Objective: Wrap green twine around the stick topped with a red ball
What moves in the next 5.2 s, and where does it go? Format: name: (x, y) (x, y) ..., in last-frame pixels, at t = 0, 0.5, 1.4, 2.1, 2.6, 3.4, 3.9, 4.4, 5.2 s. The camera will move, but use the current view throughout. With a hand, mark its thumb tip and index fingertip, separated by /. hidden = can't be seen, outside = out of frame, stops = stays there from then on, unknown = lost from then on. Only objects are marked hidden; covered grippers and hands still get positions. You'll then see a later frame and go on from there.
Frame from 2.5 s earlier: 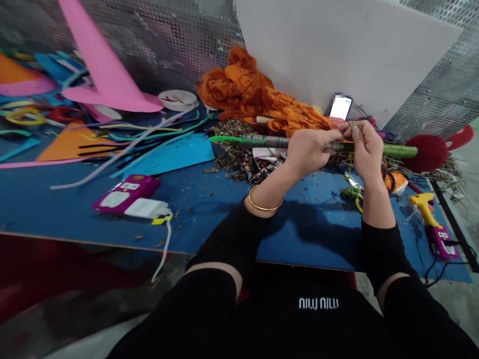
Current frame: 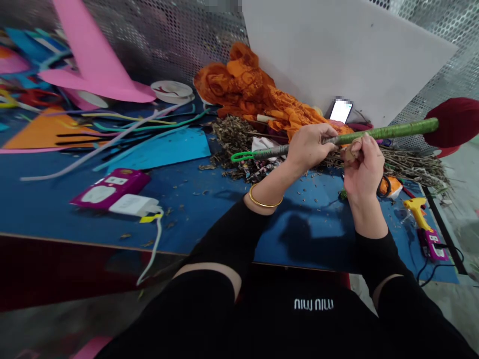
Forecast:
twine-wrapped stick with red ball: (343, 139) (340, 147) (341, 150) (310, 134) (326, 132) (336, 132) (339, 134) (347, 140) (346, 142)
green twine: (355, 148) (355, 133) (354, 132) (374, 137) (357, 144) (343, 142) (349, 148) stops
left hand: (330, 146)/(338, 139) (332, 151)/(337, 143) (333, 154)/(344, 147) (300, 137)/(310, 131) (321, 141)/(325, 130) (328, 140)/(336, 127) (331, 141)/(336, 132) (331, 147)/(341, 138) (335, 147)/(337, 147)
right hand: (371, 130)/(351, 151) (363, 133)/(347, 143) (358, 129)/(346, 145) (423, 142)/(420, 146) (372, 143)/(368, 146) (364, 133)/(343, 153) (372, 130)/(361, 143) (372, 123)/(358, 136) (359, 132)/(348, 138)

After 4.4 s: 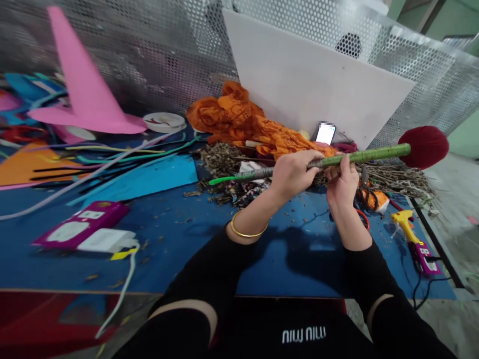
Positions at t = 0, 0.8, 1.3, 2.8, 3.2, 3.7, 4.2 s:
twine-wrapped stick with red ball: (329, 162) (327, 163) (340, 159) (322, 165) (316, 168) stops
green twine: (334, 172) (330, 172) (345, 167) (337, 170) (331, 173) (327, 174) (324, 174)
left hand: (315, 168)/(324, 159) (319, 168)/(320, 168) (283, 147)/(284, 154) (297, 179)/(299, 183) (289, 172)/(289, 186) (309, 198)/(306, 207) (298, 184)/(290, 167)
right hand: (349, 146)/(339, 157) (337, 156)/(329, 160) (357, 150)/(347, 157) (352, 151)/(344, 158) (344, 154)/(336, 160) (339, 154)/(331, 161) (335, 156)/(326, 163)

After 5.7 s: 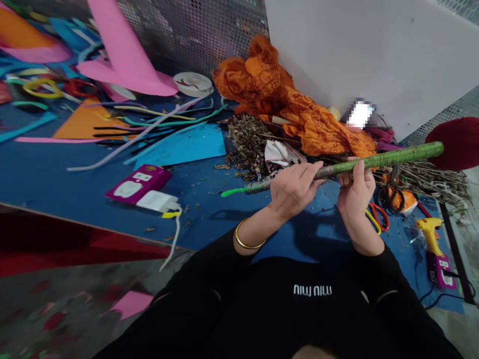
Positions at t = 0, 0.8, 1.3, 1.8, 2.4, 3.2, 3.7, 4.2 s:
twine-wrapped stick with red ball: (337, 169) (328, 168) (327, 163) (328, 177) (329, 180) (323, 174) (311, 166) (322, 169)
green twine: (347, 177) (339, 179) (340, 176) (334, 177) (338, 168) (362, 167) (401, 170) (367, 177)
left hand: (327, 179)/(321, 163) (321, 173)/(320, 162) (318, 170)/(319, 159) (322, 179)/(323, 171) (324, 183)/(323, 176) (314, 176)/(324, 170) (299, 168)/(307, 160) (309, 175)/(316, 165)
right hand: (363, 158)/(350, 162) (362, 157)/(350, 178) (354, 163)/(347, 179) (333, 180)/(331, 191) (337, 164)/(335, 167) (367, 164)/(365, 174) (428, 169)/(434, 172) (390, 164)/(393, 172)

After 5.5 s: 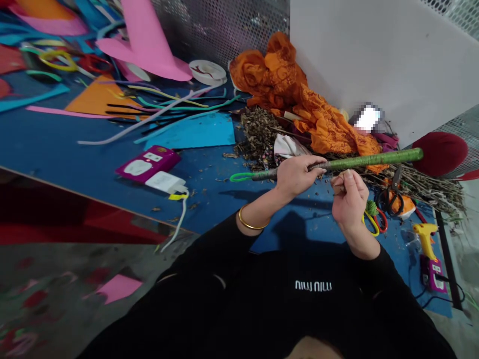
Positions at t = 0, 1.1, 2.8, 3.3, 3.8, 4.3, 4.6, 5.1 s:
twine-wrapped stick with red ball: (331, 166) (333, 178) (331, 165) (346, 148) (352, 154) (351, 159) (351, 162) (349, 166)
green twine: (338, 177) (340, 166) hidden (347, 164) (360, 166) (365, 168) (370, 168) (369, 163)
left hand: (322, 169)/(326, 161) (323, 179)/(329, 173) (320, 168)/(326, 159) (338, 152)/(343, 142) (341, 158)/(347, 150) (341, 161)/(346, 156) (340, 162)/(343, 158) (340, 168)/(343, 163)
right hand: (348, 168)/(339, 185) (343, 160)/(332, 164) unknown

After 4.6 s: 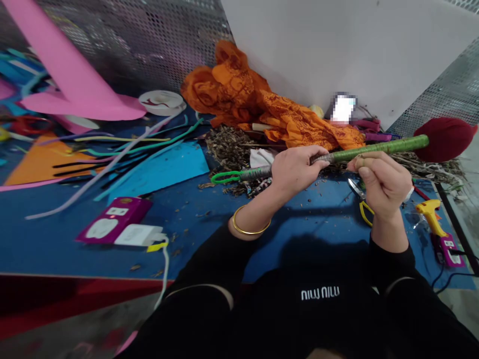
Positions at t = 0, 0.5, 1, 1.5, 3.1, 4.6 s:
twine-wrapped stick with red ball: (335, 158) (334, 163) (332, 165) (332, 167) (307, 156) (334, 146)
green twine: (352, 164) (349, 158) (344, 149) (344, 151) (373, 151) (333, 165)
left hand: (323, 161)/(326, 156) (325, 167)/(327, 161) (325, 168)/(333, 160) (327, 169)/(337, 164) (298, 159)/(304, 151) (325, 154)/(329, 144)
right hand: (357, 169)/(345, 173) (354, 164)/(338, 168) (349, 151)/(334, 153) (345, 151)/(333, 156) (392, 146)/(389, 149) (320, 183)/(324, 199)

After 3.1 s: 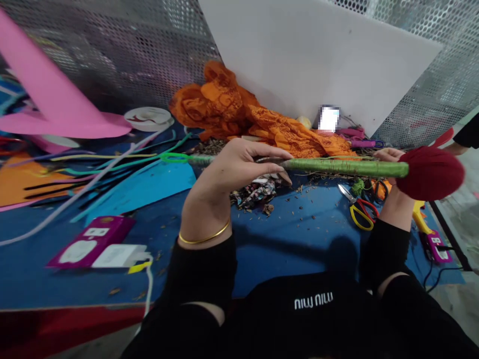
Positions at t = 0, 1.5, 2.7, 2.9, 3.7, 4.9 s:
twine-wrapped stick with red ball: (293, 165) (320, 154) (321, 177) (321, 177) (287, 153) (311, 153)
green twine: (359, 157) (319, 172) (330, 158) (331, 158) (357, 160) (314, 164)
left hand: (285, 167)/(291, 160) (312, 162)/(315, 152) (318, 178)/(329, 169) (318, 177)/(329, 170) (285, 154)/(295, 148) (307, 161)/(314, 148)
right hand: (375, 150)/(373, 154) (307, 189)/(312, 204) (332, 153)/(324, 159) (334, 152)/(325, 158) (379, 167)/(382, 176) (312, 168)/(308, 171)

